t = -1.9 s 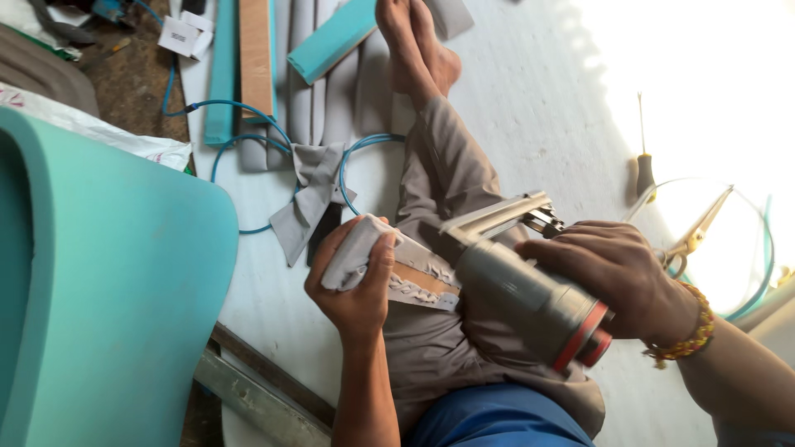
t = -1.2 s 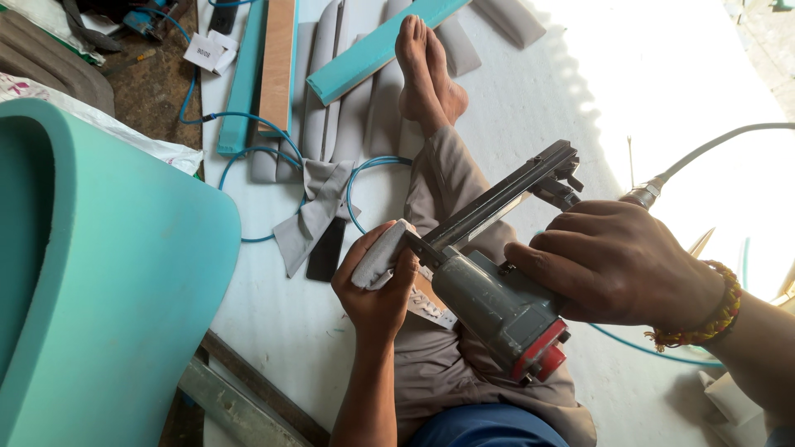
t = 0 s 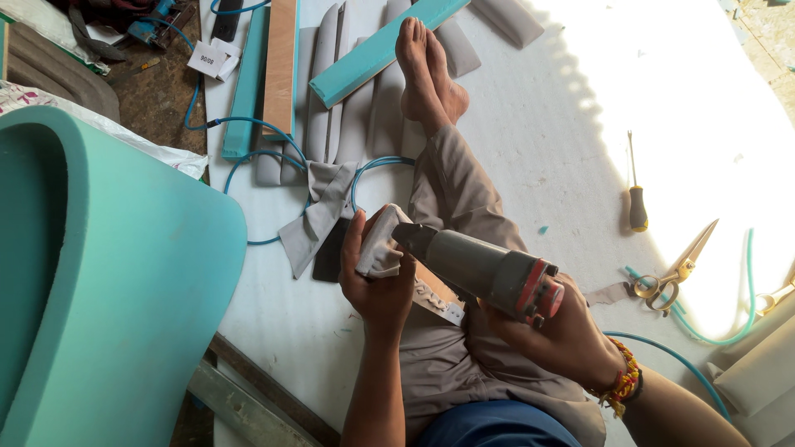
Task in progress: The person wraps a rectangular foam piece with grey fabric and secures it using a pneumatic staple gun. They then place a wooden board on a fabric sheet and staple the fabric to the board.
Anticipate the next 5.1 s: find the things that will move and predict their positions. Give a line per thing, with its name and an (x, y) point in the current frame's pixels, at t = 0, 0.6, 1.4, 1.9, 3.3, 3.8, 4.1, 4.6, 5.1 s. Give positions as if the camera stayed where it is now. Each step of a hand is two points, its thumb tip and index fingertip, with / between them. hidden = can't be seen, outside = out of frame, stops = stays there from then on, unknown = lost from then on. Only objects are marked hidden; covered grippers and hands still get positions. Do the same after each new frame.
pneumatic staple gun: (478, 267) (465, 278) (604, 294) (618, 297) stops
grey fabric-wrapped panel: (407, 267) (398, 256) (541, 279) (472, 224) (500, 207) (476, 234) (477, 259) (472, 262) (471, 272)
left hand: (409, 250)/(358, 214) (410, 238)/(348, 207) (544, 313)/(521, 242) (515, 277)/(489, 220) (466, 215)/(502, 215) (440, 292)/(473, 296) (428, 332)/(456, 339) (425, 332)/(455, 353) (429, 340)/(455, 369)
right hand: (490, 324)/(492, 305) (478, 334)/(480, 319) (559, 313)/(575, 293) (592, 270)/(586, 257) (520, 270)/(497, 292) (472, 337)/(486, 331) (474, 330)/(459, 311) (487, 195)/(479, 193) (499, 190)/(486, 173)

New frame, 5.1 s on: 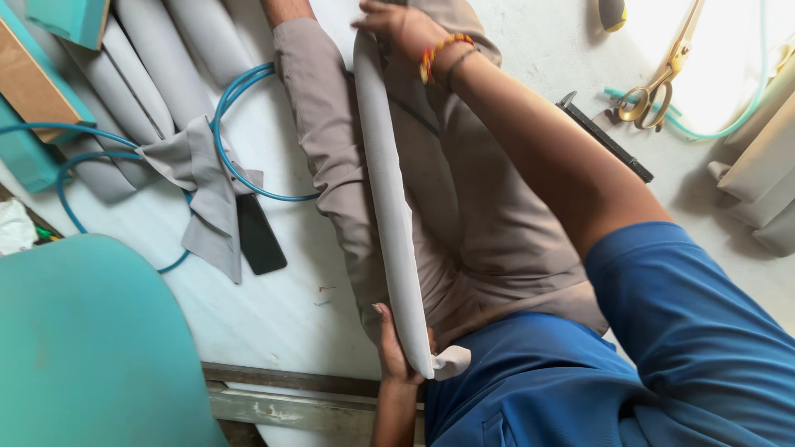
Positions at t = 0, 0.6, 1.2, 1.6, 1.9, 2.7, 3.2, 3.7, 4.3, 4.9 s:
grey fabric-wrapped panel: (391, 205) (403, 219) (383, 253) (378, 255) (375, 245) (383, 239) (373, 244) (423, 233) (444, 229) (460, 231)
left hand: (376, 308)/(414, 327) (409, 320)/(419, 309) (399, 374)/(378, 349) (396, 409)/(388, 371) (387, 410)/(394, 364) (376, 383)/(395, 359) (331, 399)/(367, 360) (303, 306)/(322, 311) (333, 320)/(318, 295) (326, 310)/(312, 289)
right hand: (384, 50)/(354, 26) (473, 359)/(437, 358) (406, 244)/(372, 240) (392, 165)/(362, 147) (406, 286)/(370, 279) (420, 134)/(391, 127) (394, 85)/(392, 80) (574, 74)/(560, 95) (621, 124)/(596, 125) (633, 97)/(599, 104)

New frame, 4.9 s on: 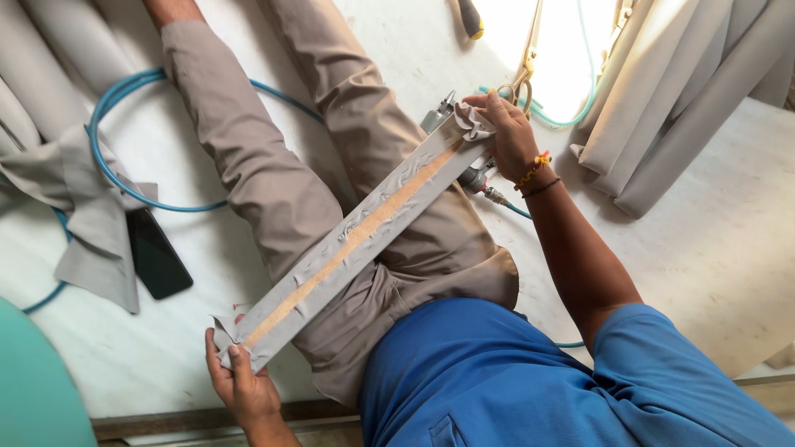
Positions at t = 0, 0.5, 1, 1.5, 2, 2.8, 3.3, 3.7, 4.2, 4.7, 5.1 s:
grey fabric-wrapped panel: (354, 236) (340, 236) (372, 231) (625, 71) (647, 70) (647, 70) (647, 70) (647, 70) hidden hidden hidden
blue air hose: (94, 137) (94, 137) (94, 137) (94, 137) (94, 137) (94, 137) (94, 137) (94, 137) outside outside outside
left hand: (229, 349)/(211, 329) (166, 314)/(180, 293) unknown
right hand: (491, 96)/(467, 104) (478, 124)/(460, 137) (489, 250)/(440, 232) (540, 169)/(593, 126) (533, 133)/(574, 110) (389, 235)/(418, 205) (460, 274)/(460, 271) (430, 117)/(435, 107) (401, 118)/(404, 110) (391, 119)/(396, 111) (395, 125)/(400, 117)

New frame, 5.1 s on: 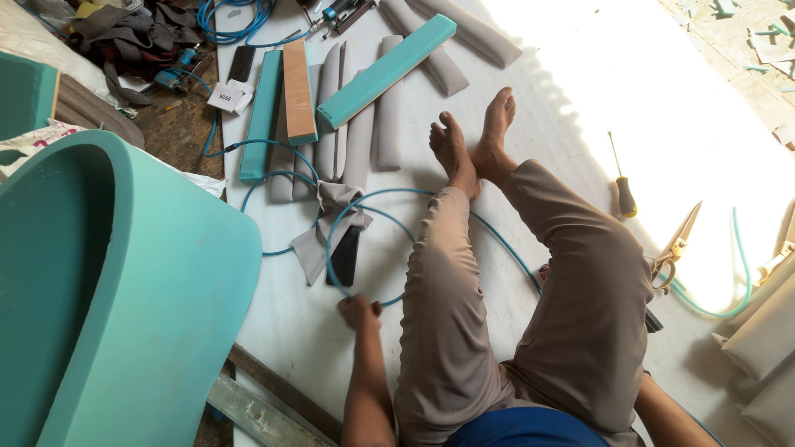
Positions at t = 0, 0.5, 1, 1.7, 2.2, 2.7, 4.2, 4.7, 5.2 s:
blue air hose: (329, 248) (271, 255) (321, 191) (318, 153) hidden hidden (303, 272) stops
left hand: (360, 300)/(350, 299) (300, 312)/(296, 316) (331, 229)/(326, 232) (328, 178)/(321, 181) unknown
right hand: (565, 314)/(571, 311) (563, 310)/(569, 308) (564, 304)/(571, 302) (578, 289)/(586, 290) (592, 306)/(603, 309) (603, 295)/(615, 298) (635, 215)/(650, 220) (476, 296)/(487, 289) (472, 307)/(494, 316)

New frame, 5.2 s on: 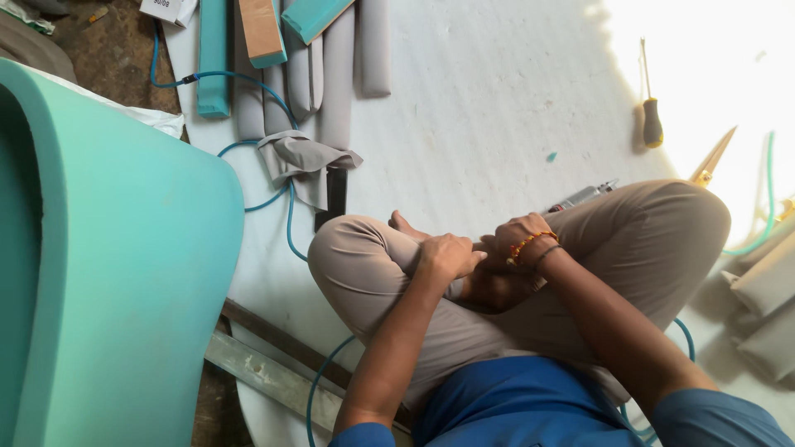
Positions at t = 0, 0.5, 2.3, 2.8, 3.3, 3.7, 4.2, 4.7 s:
grey fabric strip: (306, 159) (306, 159) hidden (525, 41) (486, 66) (499, 111) (494, 117) (498, 112)
left hand: (483, 250)/(464, 251) (297, 190)/(300, 181) (429, 108)/(427, 104) (489, 113)/(477, 113) (366, 120)/(370, 112) (384, 182)/(378, 174) (387, 167)/(382, 149) (377, 155)/(368, 150)
right hand: (486, 238)/(508, 245) (466, 240)/(475, 238) unknown

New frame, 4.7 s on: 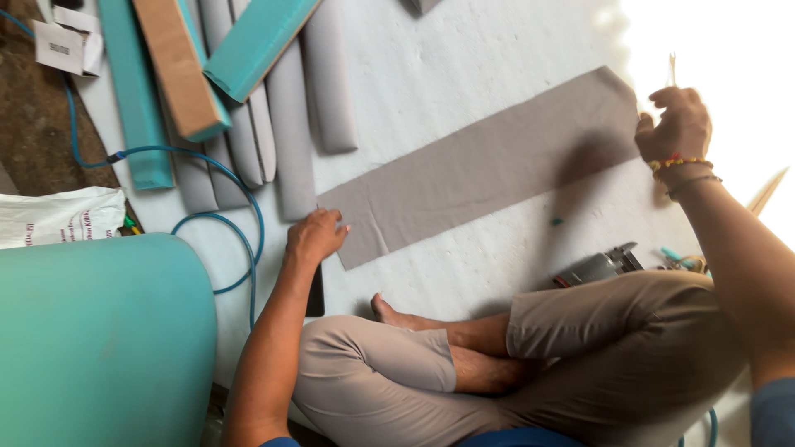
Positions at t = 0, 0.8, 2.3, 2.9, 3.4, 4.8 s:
grey fabric strip: (478, 168) (473, 167) (423, 255) stops
wooden board with teal foam: (263, 37) outside (503, 253) (436, 202) (420, 198) (589, 164)
left hand: (346, 225)/(336, 217) (257, 108)/(219, 59) (421, 362)/(313, 293) (311, 253)/(308, 223) (267, 237)/(309, 232) (390, 178)/(359, 129)
right hand: (645, 116)/(648, 113) (552, 179)/(565, 156) (705, 120)/(650, 129) (663, 118)/(620, 137) (630, 103)/(613, 107) (632, 141)/(626, 117)

